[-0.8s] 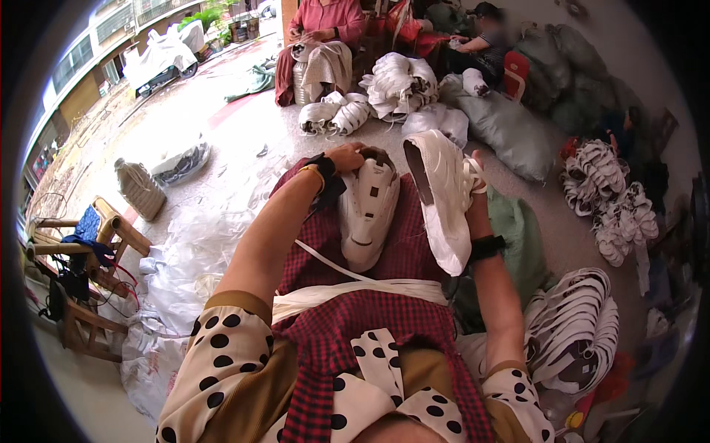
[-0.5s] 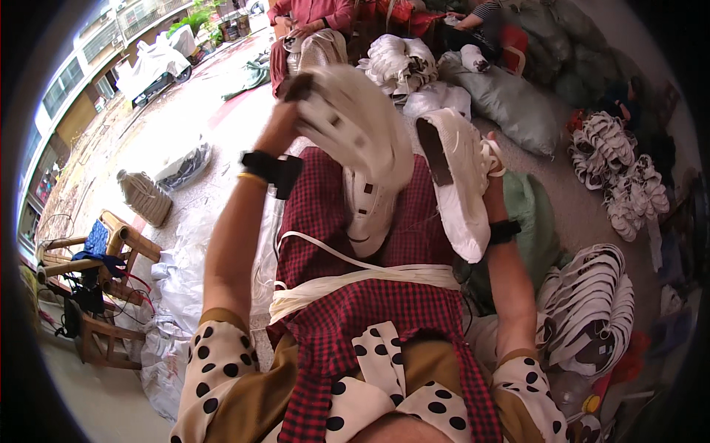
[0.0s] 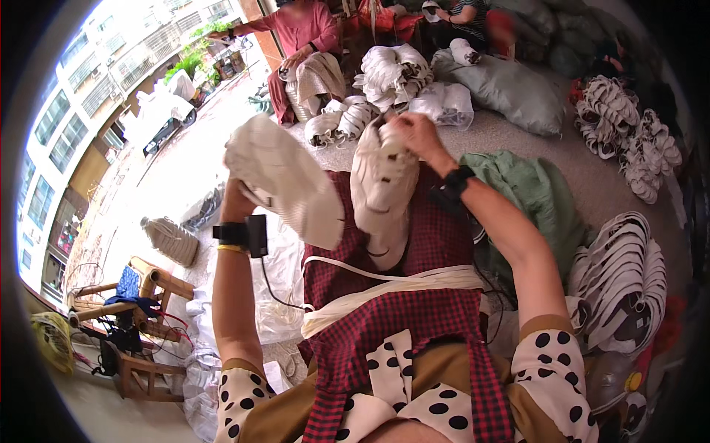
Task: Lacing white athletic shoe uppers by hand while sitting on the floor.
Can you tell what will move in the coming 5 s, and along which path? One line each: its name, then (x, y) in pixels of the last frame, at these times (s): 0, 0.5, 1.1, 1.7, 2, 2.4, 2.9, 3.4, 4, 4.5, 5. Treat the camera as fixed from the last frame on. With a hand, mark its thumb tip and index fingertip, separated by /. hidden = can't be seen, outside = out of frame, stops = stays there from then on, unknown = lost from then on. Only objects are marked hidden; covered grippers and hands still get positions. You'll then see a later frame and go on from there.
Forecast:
unlaced white shoe upper: (285, 183) (372, 181) (378, 201) (356, 203) (356, 203) (356, 203) (356, 203) (356, 203) (356, 203) (356, 203) (373, 197)
flat white shoelace: (348, 268) (348, 268) (348, 268) (371, 266) (374, 226) (396, 194) (367, 160) (402, 229) (431, 237) (389, 230) (406, 205)
left hand: (251, 173)/(260, 154) (348, 145)/(359, 134) (365, 166)/(349, 145) (354, 255)/(352, 251) (362, 229)/(360, 240) (324, 198)/(329, 223) (217, 161)/(225, 167) (427, 199)/(432, 206) (420, 242)/(415, 245) (391, 238)/(388, 237) (377, 222)/(373, 220)
right hand: (385, 123)/(391, 127) (409, 140)/(404, 133) (390, 174)/(394, 157) (403, 260)/(405, 257) (404, 213)/(406, 232) (516, 176)/(520, 189) (575, 206)/(580, 215) (533, 168)/(529, 163) (465, 222)/(462, 217) (399, 229)/(402, 232) (400, 206)/(404, 204)

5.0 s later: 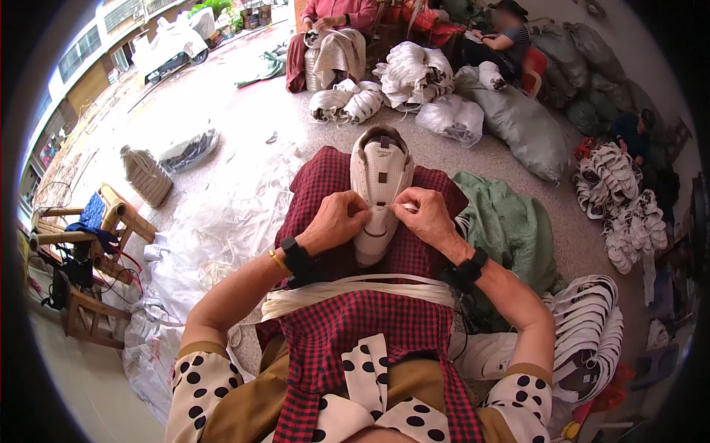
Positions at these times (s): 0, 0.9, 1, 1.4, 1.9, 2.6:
flat white shoelace: (406, 207) (419, 224) (421, 225) (406, 204) (408, 202) (387, 205)
left hand: (367, 214)/(363, 211) (367, 213)/(363, 210) (367, 213)/(364, 211) (370, 213)/(367, 210) (372, 212)/(367, 210) (379, 207)/(377, 200)

